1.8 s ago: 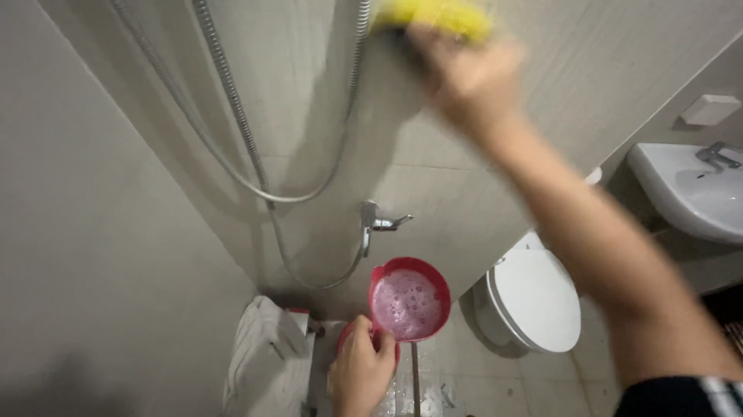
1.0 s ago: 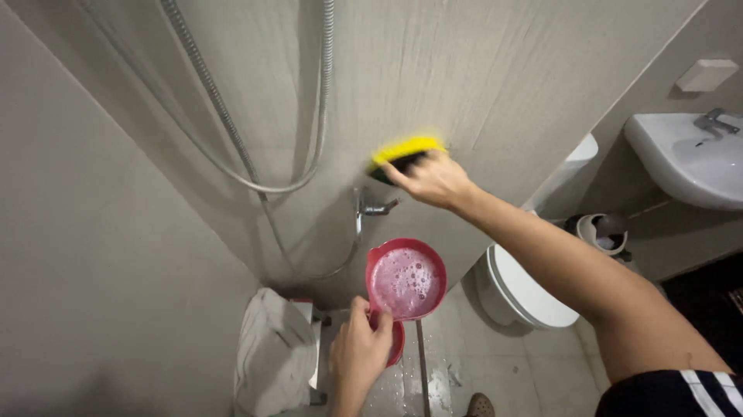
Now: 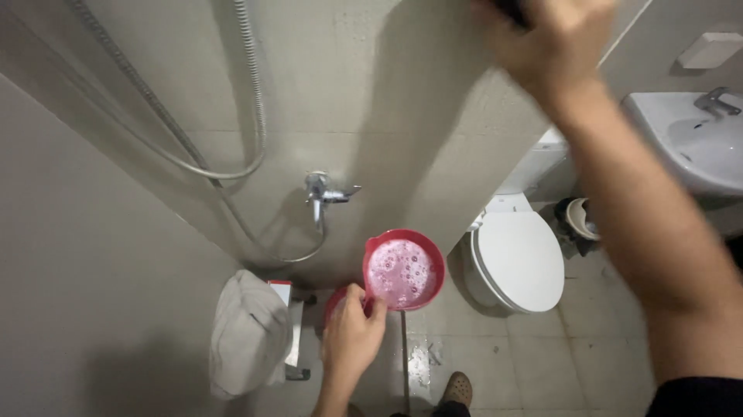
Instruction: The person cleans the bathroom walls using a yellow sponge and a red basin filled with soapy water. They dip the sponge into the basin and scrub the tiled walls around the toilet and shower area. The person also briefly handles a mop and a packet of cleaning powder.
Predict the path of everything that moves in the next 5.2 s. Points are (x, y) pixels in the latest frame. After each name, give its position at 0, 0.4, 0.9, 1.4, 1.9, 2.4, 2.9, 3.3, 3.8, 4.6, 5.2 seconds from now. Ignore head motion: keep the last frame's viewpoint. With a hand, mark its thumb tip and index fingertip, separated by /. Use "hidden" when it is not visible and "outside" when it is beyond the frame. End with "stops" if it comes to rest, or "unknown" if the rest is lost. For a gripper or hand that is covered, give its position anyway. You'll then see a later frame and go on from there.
yellow scrub brush with black handle: (449, 176) (455, 227) (533, 92) (457, 235) (450, 226) (444, 218) (442, 120) (411, 203) (422, 142) (404, 174) (433, 139)
red plastic dipper with handle: (404, 270) (397, 278) (395, 256) (403, 246) (397, 246) (400, 261) (399, 260) (393, 272) (397, 254) (397, 272) (388, 274)
left hand: (383, 298)/(366, 299) (379, 311)/(361, 300) (383, 287)/(366, 288) (388, 276)/(373, 273) (388, 273)/(372, 273) (393, 288)/(378, 288) (394, 288)/(380, 292) (388, 302)/(374, 301) (392, 284)/(381, 286) (402, 315)/(381, 303) (389, 310)/(369, 296)

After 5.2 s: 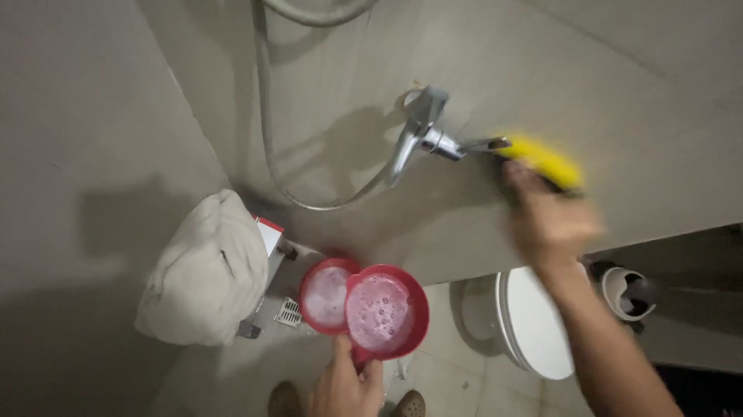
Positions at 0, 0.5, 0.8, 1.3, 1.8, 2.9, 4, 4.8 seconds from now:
yellow scrub brush with black handle: (539, 166) (462, 250) (410, 298) (365, 320) (469, 171) hidden (496, 194) (458, 179)
red plastic dipper with handle: (387, 310) (384, 317) (381, 327) (379, 332) (412, 308) (406, 307) (395, 328) (371, 355)
left hand: (374, 362)/(352, 330) (365, 369)/(344, 344) (366, 369)/(335, 335) (365, 380)/(332, 339) (379, 358)/(341, 328) (384, 358)/(352, 329) (376, 385)/(331, 342) outside/(315, 399)
right hand: (507, 182)/(511, 164) (465, 271)/(440, 247) (414, 306)/(419, 280) (369, 338)/(376, 317) (478, 205)/(492, 174) (556, 3)/outside (485, 208)/(495, 190) (449, 186)/(478, 170)

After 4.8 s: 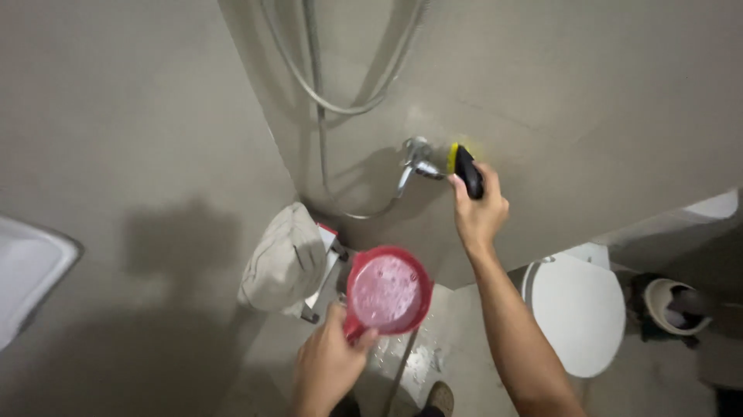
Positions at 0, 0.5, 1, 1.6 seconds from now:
yellow scrub brush with black handle: (464, 169) (457, 161) (424, 163) (417, 180)
red plastic dipper with handle: (389, 290) (376, 302) (396, 317) (376, 317)
left hand: (376, 331)/(348, 313) (373, 350)/(344, 350) (395, 366)/(364, 368) (381, 363)/(349, 366)
right hand: (457, 174)/(481, 163) (452, 176)/(472, 151) (410, 183)/(403, 161) (404, 202)/(408, 202)

